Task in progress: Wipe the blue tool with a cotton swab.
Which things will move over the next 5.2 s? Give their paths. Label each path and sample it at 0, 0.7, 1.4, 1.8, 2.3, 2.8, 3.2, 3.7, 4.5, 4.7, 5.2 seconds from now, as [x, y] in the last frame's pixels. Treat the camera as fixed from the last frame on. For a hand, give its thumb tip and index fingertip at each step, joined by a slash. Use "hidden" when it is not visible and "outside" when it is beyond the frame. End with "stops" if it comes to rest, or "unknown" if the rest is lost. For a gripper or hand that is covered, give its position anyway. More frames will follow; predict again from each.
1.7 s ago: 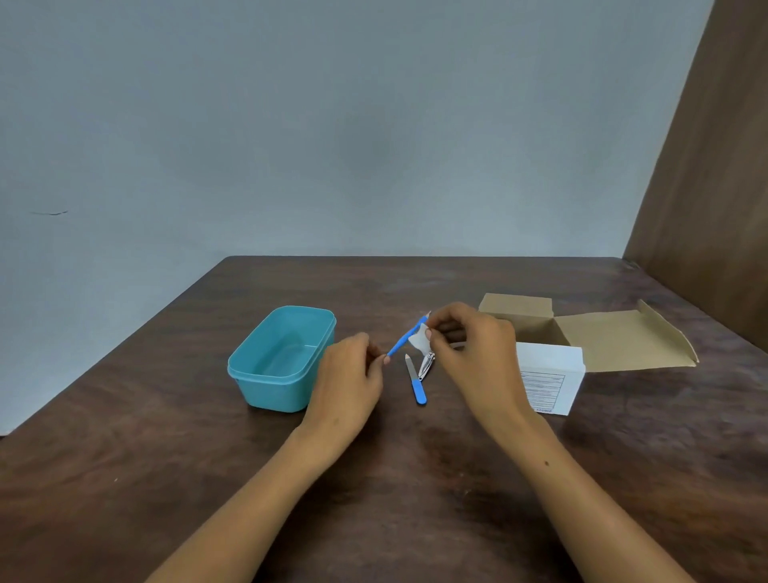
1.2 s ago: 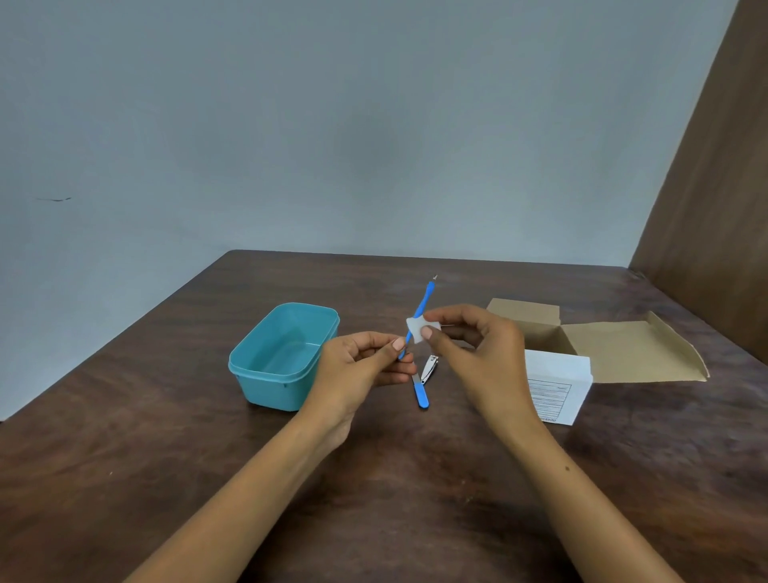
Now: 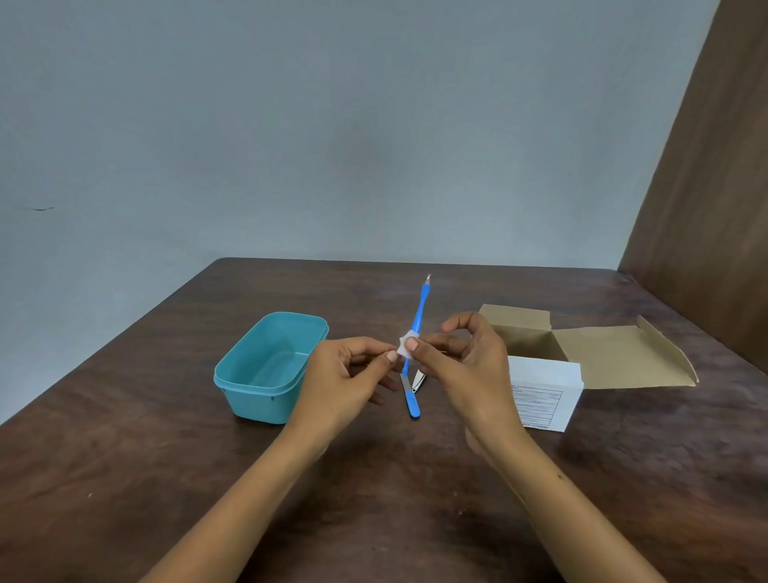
blue cuticle trimmer: [416, 326] [394, 348] [383, 342] [387, 343] [391, 336] [378, 326] [403, 336] [405, 330] [421, 319] [422, 327] [423, 327]
small white cotton swab pad: [407, 344] [390, 383] [384, 386] [385, 373] [394, 381] [410, 354] [420, 338] [405, 345] [409, 333] [406, 344] [408, 340]
left hand: [392, 351]/[405, 349] [394, 348]/[401, 350] [386, 343]/[390, 344] [386, 338]/[397, 342] [398, 351]/[403, 344] [386, 344]/[390, 341] [402, 366]/[407, 346] [400, 362]/[394, 354] [401, 361]/[382, 351] [402, 363]/[380, 347] [401, 364]/[384, 344]
right hand: [406, 341]/[439, 329] [388, 379]/[418, 356] [384, 383]/[416, 367] [387, 375]/[424, 359] [395, 376]/[427, 365] [412, 356]/[440, 349] [427, 332]/[423, 320] [413, 348]/[414, 342] [410, 339]/[447, 319] [402, 350]/[436, 326] [403, 346]/[442, 320]

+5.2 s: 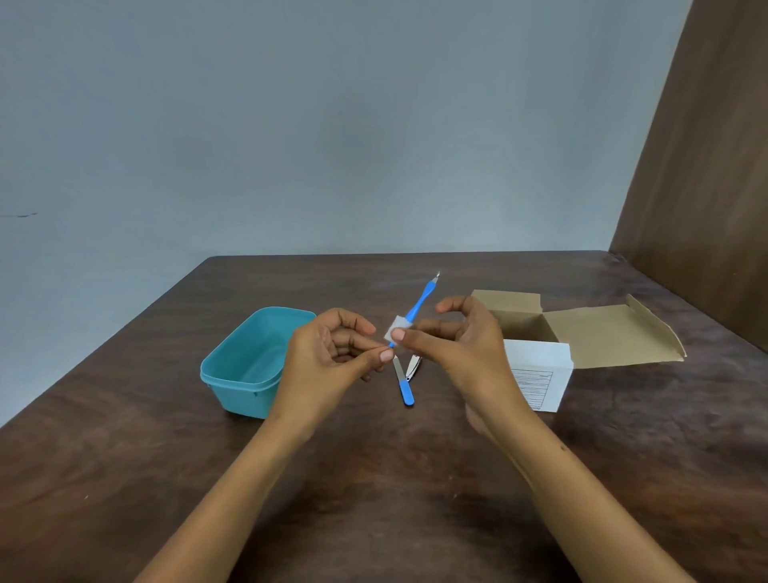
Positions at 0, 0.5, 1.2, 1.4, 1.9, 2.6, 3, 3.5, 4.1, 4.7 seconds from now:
blue cuticle trimmer: [412, 315] [402, 323] [409, 323] [405, 320] [404, 322] [390, 359] [392, 358] [386, 351] [371, 339] [388, 350]
small white cotton swab pad: [397, 328] [396, 332] [419, 306] [397, 329] [397, 330] [399, 328] [416, 316] [426, 309] [401, 323] [409, 315]
left hand: [392, 353]/[374, 333] [392, 361]/[401, 352] [393, 357]/[410, 360] [393, 353]/[409, 361] [391, 354]/[405, 361] [395, 353]/[408, 356] [398, 360]/[405, 363] [391, 349]/[399, 352] [380, 334]/[387, 334] [394, 350]/[401, 351]
right hand: [392, 335]/[431, 307] [391, 339]/[431, 310] [410, 314]/[450, 291] [391, 341]/[424, 309] [390, 344]/[422, 313] [392, 337]/[432, 307] [408, 324]/[448, 300] [419, 315]/[440, 301] [410, 326]/[405, 320] [407, 327]/[443, 309]

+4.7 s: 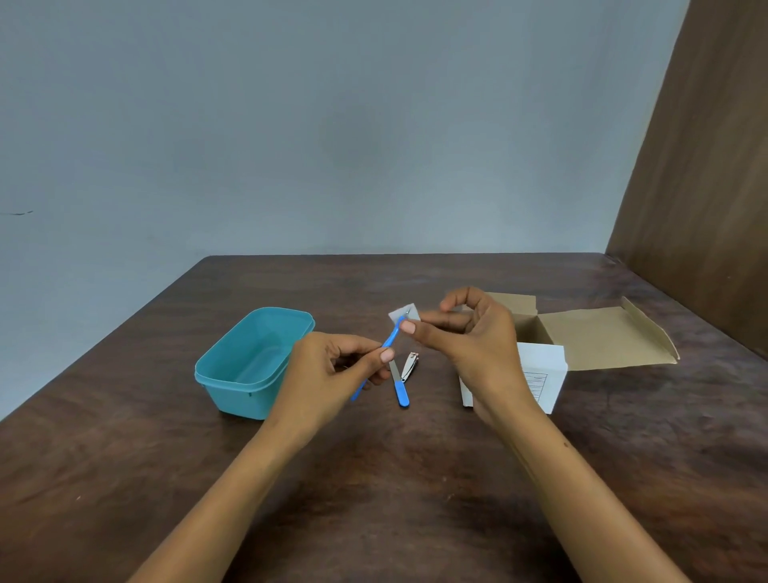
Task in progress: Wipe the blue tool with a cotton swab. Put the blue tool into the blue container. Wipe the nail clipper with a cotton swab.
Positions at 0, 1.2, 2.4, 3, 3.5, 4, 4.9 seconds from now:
blue cuticle trimmer: [383, 351] [371, 351] [387, 352] [385, 348] [377, 341] [272, 331] hidden
small white cotton swab pad: [404, 316] [388, 328] [413, 322] [411, 315] [432, 289] [366, 353] [403, 327]
left hand: [389, 351]/[395, 352] [380, 348]/[389, 350] [389, 358]/[395, 352] [386, 354]/[395, 353] [382, 343]/[391, 340] [288, 322]/[283, 327] [347, 322]/[343, 328]
right hand: [402, 328]/[438, 310] [399, 329]/[386, 321] [414, 319]/[408, 313] [422, 316]/[416, 306] [443, 292]/[444, 282] [375, 346]/[365, 346] [416, 321]/[406, 323]

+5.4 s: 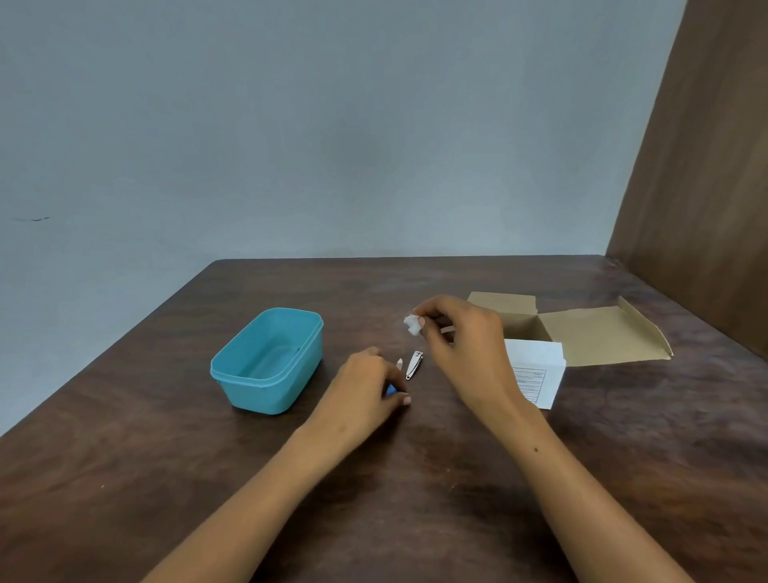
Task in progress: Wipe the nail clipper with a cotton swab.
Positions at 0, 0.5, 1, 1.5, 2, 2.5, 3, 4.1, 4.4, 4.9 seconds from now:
small white cotton swab pad: [413, 325] [413, 326] [411, 328] [414, 329] [384, 339] [379, 343] [387, 330] [385, 367] [392, 342] [392, 333]
metal nail file with blue handle: [394, 382] [391, 369] [389, 355] [393, 335] [388, 333] [385, 324] [389, 324] [388, 332] [389, 331] [391, 341]
left hand: [414, 389]/[413, 379] [372, 364]/[382, 360] [394, 367]/[392, 351] [392, 365]/[378, 345] [392, 359]/[382, 335] [387, 357]/[364, 338] [386, 355]/[366, 337] [385, 347]/[387, 337] [385, 348]/[390, 341] [388, 354]/[370, 343]
right hand: [423, 320]/[415, 320] [417, 319]/[419, 317] [414, 324]/[415, 328] [417, 329]/[411, 323] [391, 346]/[384, 342] [388, 345]/[378, 344] [402, 341]/[388, 330] [387, 371]/[383, 366] [402, 341]/[398, 340] [403, 339]/[390, 334]

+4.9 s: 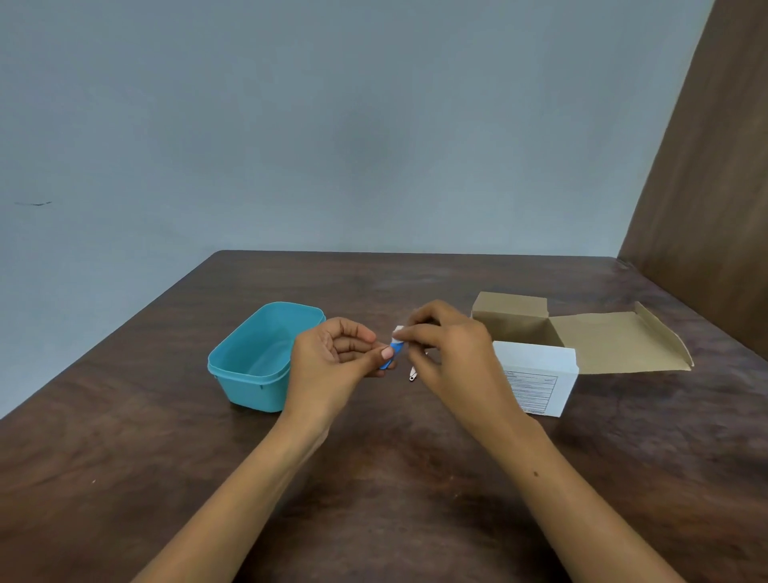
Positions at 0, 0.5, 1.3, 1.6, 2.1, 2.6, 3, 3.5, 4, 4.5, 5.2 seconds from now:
small white cotton swab pad: [397, 333] [408, 329] [427, 317] [441, 299] [414, 320] [437, 304] [423, 316] [386, 346] [394, 333] [384, 347] [396, 335]
metal nail file with blue handle: [397, 343] [401, 340] [406, 340] [410, 333] [399, 343] [402, 339] [398, 340] [397, 332] [397, 334] [394, 333] [396, 341]
left hand: [393, 354]/[375, 342] [390, 352]/[372, 346] [394, 355]/[376, 352] [395, 353]/[389, 345] [408, 375]/[399, 351] [392, 353]/[393, 346] [392, 350]/[393, 341] [389, 362]/[389, 334] [380, 355]/[395, 338] [375, 333]/[390, 337] [392, 360]/[394, 345]
right hand: [409, 339]/[395, 334] [422, 333]/[405, 325] [440, 326]/[426, 316] [459, 307]/[446, 292] [431, 330]/[415, 318] [447, 304]/[439, 287] [426, 313]/[422, 313] [388, 357]/[378, 345] [399, 344]/[389, 334] [391, 357]/[377, 346] [409, 338]/[393, 330]

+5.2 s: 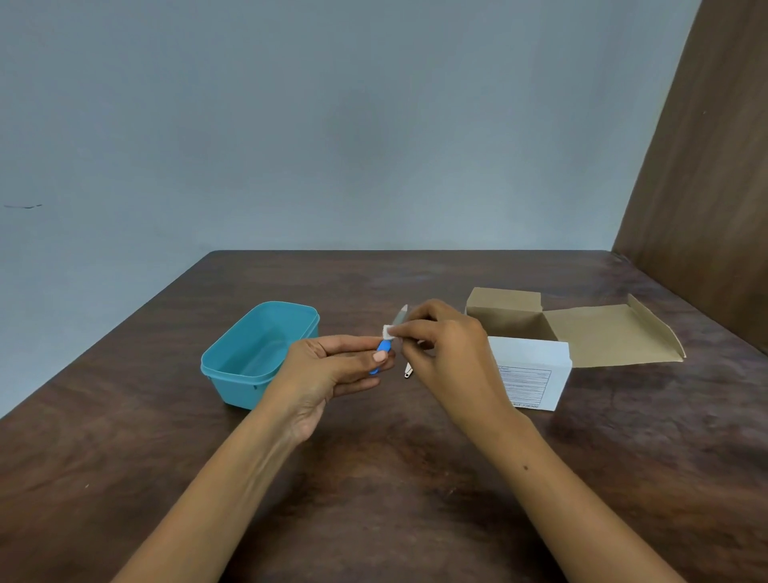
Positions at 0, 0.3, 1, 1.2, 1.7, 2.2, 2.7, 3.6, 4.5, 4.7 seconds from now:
small white cotton swab pad: [389, 332] [386, 332] [405, 319] [386, 334] [389, 328] [412, 312] [393, 320] [413, 308] [449, 283] [420, 309]
metal nail file with blue handle: [389, 338] [384, 341] [391, 341] [383, 345] [385, 340] [389, 330] [387, 325] [400, 328] [394, 327] [387, 319]
left hand: [385, 357]/[387, 342] [380, 353]/[384, 340] [386, 358]/[388, 344] [380, 358]/[382, 342] [380, 356]/[382, 342] [380, 348]/[383, 332] [377, 344]/[380, 327] [388, 346]/[388, 337] [382, 344]/[383, 334] [376, 338]/[376, 327]
right hand: [401, 334]/[386, 327] [391, 345]/[375, 336] [416, 327]/[401, 316] [386, 349]/[374, 339] [394, 338]/[380, 330] [422, 310]/[416, 307] [396, 344]/[391, 314] [402, 321]/[409, 304] [442, 289]/[449, 275] [416, 313]/[423, 301]

